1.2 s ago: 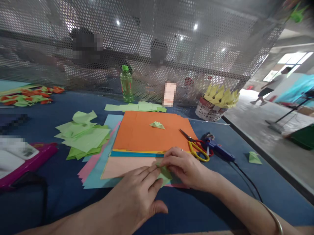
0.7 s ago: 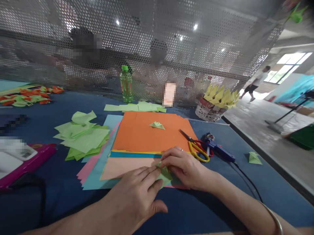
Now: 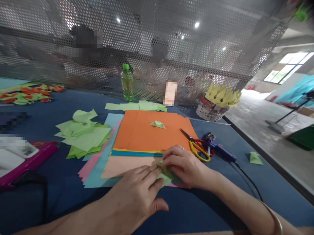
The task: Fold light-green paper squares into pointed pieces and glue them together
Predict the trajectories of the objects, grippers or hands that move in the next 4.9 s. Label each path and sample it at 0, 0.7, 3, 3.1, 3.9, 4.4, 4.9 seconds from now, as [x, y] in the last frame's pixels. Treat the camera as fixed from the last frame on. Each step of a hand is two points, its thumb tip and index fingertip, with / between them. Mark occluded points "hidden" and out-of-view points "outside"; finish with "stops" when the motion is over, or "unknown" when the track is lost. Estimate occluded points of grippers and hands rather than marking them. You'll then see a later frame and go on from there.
folded light-green paper piece: [166, 174] [165, 172] [161, 175] [161, 174] [162, 169] stops
left hand: [172, 204]/[166, 182] [165, 200]/[166, 184] [151, 187]/[157, 179] [151, 185]/[158, 177] [158, 170]/[163, 171] [157, 162]/[156, 163] [155, 163]/[155, 164]
right hand: [171, 165]/[162, 169] [182, 174]/[170, 177] unknown

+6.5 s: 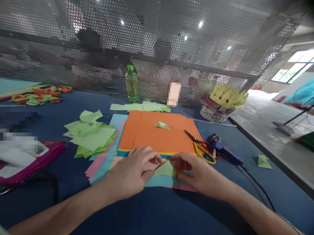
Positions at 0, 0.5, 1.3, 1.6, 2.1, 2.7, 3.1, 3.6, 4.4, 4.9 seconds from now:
left hand: [150, 169]/[159, 164] [162, 169]/[162, 165] [160, 169]/[161, 172] [162, 167]/[162, 171] [159, 166]/[166, 167] [160, 166]/[162, 171] [159, 168]/[158, 176] [154, 180]/[159, 180] [167, 192]/[168, 183] [168, 190]/[167, 184]
right hand: [181, 176]/[172, 164] [174, 168]/[170, 167] [177, 172]/[174, 173] [175, 172]/[172, 172] [172, 169]/[170, 168] [175, 168]/[172, 171] [177, 172]/[169, 178] [179, 173]/[170, 180] [178, 177]/[176, 185] [176, 176]/[177, 183]

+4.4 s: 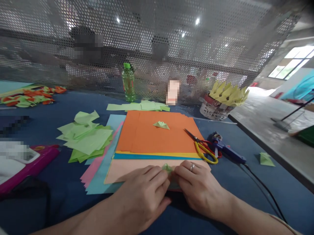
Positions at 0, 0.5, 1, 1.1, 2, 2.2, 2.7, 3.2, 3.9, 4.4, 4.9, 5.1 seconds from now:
folded light-green paper piece: [168, 170] [168, 170] [168, 170] [168, 171] [166, 173] [167, 169] [165, 168] [164, 167] [158, 148] [160, 147] [158, 144] [159, 144]
blue hot glue gun: [224, 148] [224, 148] [224, 148] [224, 148] [224, 148] [224, 148] [224, 148] [224, 148] [224, 148] [221, 146] [230, 130] [219, 130]
left hand: [169, 196]/[169, 186] [169, 194]/[168, 187] [174, 195]/[170, 184] [172, 195]/[169, 185] [165, 167]/[164, 161] [169, 174]/[162, 173] [167, 170]/[160, 174] [169, 175]/[158, 177] [167, 150]/[154, 158] [168, 149]/[157, 154] [166, 147]/[158, 151] [167, 149]/[159, 151]
right hand: [179, 179]/[178, 187] [178, 178]/[178, 185] [181, 178]/[176, 183] [182, 177]/[178, 183] [173, 174]/[174, 171] [168, 173]/[171, 170] [171, 168]/[175, 177] [171, 172]/[176, 179] [219, 136]/[216, 139] [223, 151]/[222, 149] [227, 136]/[228, 127] [214, 135]/[212, 126]

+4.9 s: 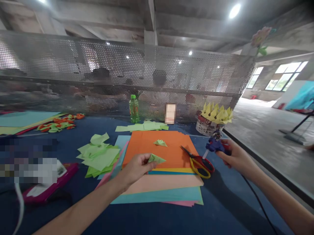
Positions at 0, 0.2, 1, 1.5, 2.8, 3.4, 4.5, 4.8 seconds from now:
folded light-green paper piece: [156, 159] [156, 160] [157, 170] [158, 170] [150, 163] stops
blue hot glue gun: [217, 146] [204, 146] [189, 150] [188, 154] [184, 158] [182, 163] stops
left hand: [162, 162]/[156, 166] [163, 163]/[157, 166] [164, 173]/[160, 175] [163, 172]/[162, 173] [155, 166]/[154, 165] [153, 164]/[153, 165] stops
right hand: [215, 152]/[216, 143] [202, 151]/[201, 142] [186, 158]/[191, 151] [184, 163]/[189, 152] [182, 165]/[179, 175] [181, 170]/[177, 181] [181, 172]/[183, 182] [180, 172]/[178, 180]

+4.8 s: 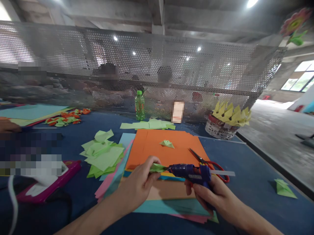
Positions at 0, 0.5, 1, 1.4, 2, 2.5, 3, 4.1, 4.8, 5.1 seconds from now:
blue hot glue gun: [193, 174] [196, 177] [194, 179] [193, 179] [193, 181] [193, 178] [192, 181] [191, 182] stops
right hand: [194, 183]/[189, 190] [193, 189]/[188, 193] [190, 189]/[191, 198] [191, 191]/[189, 197] [190, 193]/[189, 196] [190, 188]/[191, 197] [191, 193]/[188, 195] [192, 192]/[188, 195] [191, 191]/[189, 197] [190, 190]/[188, 200]

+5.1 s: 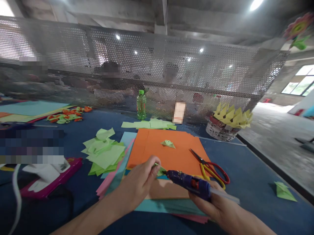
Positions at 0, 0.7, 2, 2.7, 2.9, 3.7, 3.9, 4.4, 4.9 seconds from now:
blue hot glue gun: [192, 184] [192, 185] [192, 184] [191, 187] [190, 188] [190, 185] [191, 186] [189, 190] [189, 189]
left hand: [162, 166]/[157, 174] [161, 167]/[158, 175] [160, 165]/[157, 173] [159, 167]/[158, 173] [160, 167]/[158, 173] [158, 166]/[156, 172] [158, 166]/[157, 171] [156, 171]/[161, 173] [154, 168]/[158, 169]
right hand: [192, 190]/[190, 199] [195, 200]/[187, 199] [192, 194]/[191, 201] [193, 198]/[191, 206] [192, 198]/[187, 202] [188, 194]/[195, 201] [189, 193]/[196, 202] [185, 199]/[190, 205] [185, 199]/[193, 204]

